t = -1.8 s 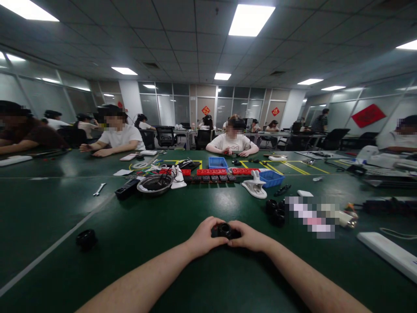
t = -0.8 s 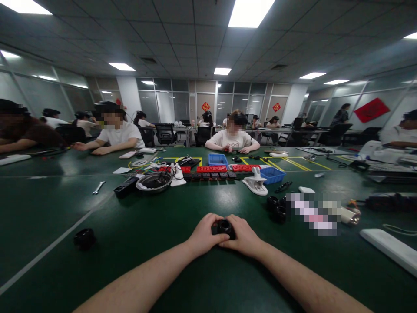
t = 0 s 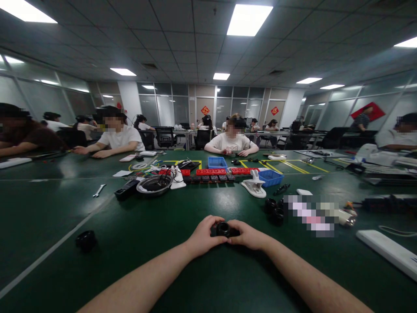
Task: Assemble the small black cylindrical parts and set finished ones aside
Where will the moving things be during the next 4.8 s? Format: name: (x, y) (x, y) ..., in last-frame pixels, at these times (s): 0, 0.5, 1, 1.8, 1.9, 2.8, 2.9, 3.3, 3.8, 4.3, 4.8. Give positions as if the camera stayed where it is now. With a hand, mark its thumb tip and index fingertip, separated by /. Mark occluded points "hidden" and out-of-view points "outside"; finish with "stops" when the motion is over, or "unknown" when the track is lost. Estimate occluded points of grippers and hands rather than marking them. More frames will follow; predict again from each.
right hand: (228, 243)/(223, 234) (221, 239)/(227, 231) (228, 240)/(223, 233) (223, 238)/(228, 234) (221, 238)/(228, 232) (225, 242)/(228, 234) (223, 241)/(228, 234) (223, 245)/(219, 223) (228, 242)/(221, 232) (225, 244)/(228, 233) (224, 247)/(219, 227)

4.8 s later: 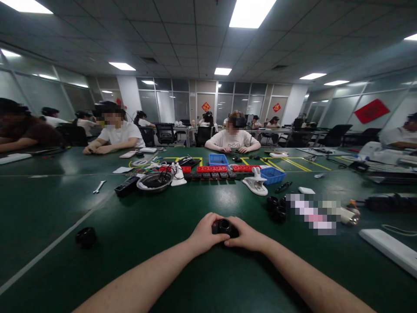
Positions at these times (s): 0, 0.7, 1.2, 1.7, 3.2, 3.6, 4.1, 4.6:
right hand: (226, 244)/(220, 224) (230, 241)/(225, 232) (223, 235)/(229, 229) (229, 240)/(222, 228) (229, 239)/(223, 229) (227, 242)/(229, 231) (223, 246)/(229, 231) (223, 238)/(221, 217)

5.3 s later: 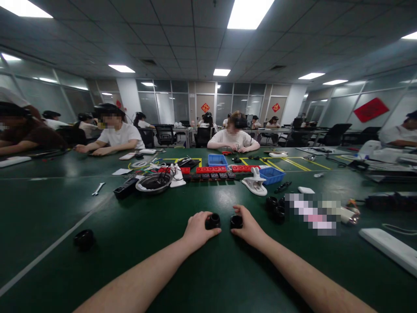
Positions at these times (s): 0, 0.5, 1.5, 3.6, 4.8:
black cylindrical threaded part: (213, 222) (210, 223) (298, 254) hidden hidden
black cylindrical ring: (236, 223) (234, 226) (236, 225) (316, 203) hidden
left hand: (220, 230)/(213, 217) (215, 232)/(210, 222) (228, 248)/(220, 247) (227, 244)/(220, 245) (227, 245)/(220, 245)
right hand: (234, 230)/(234, 209) (234, 226)/(234, 226) (294, 258)/(294, 251) (305, 202)/(313, 193) (301, 207)/(305, 200)

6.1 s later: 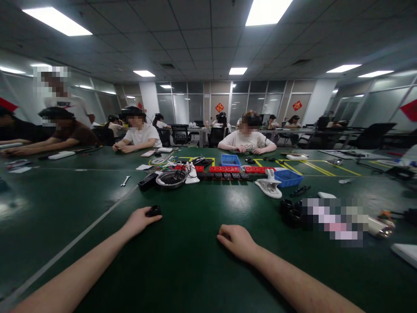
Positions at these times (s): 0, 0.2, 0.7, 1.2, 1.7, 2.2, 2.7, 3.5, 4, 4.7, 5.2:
black cylindrical part with ring: (183, 216) (207, 215) (234, 217) stops
right hand: (220, 237)/(221, 239) (225, 229)/(226, 234) (242, 213)/(243, 215) (234, 229)/(232, 223) (232, 225)/(236, 221) (233, 232)/(229, 219) (236, 231)/(233, 226) (234, 231)/(232, 224) (234, 230)/(236, 226) (233, 232)/(230, 218) (236, 231)/(234, 226)

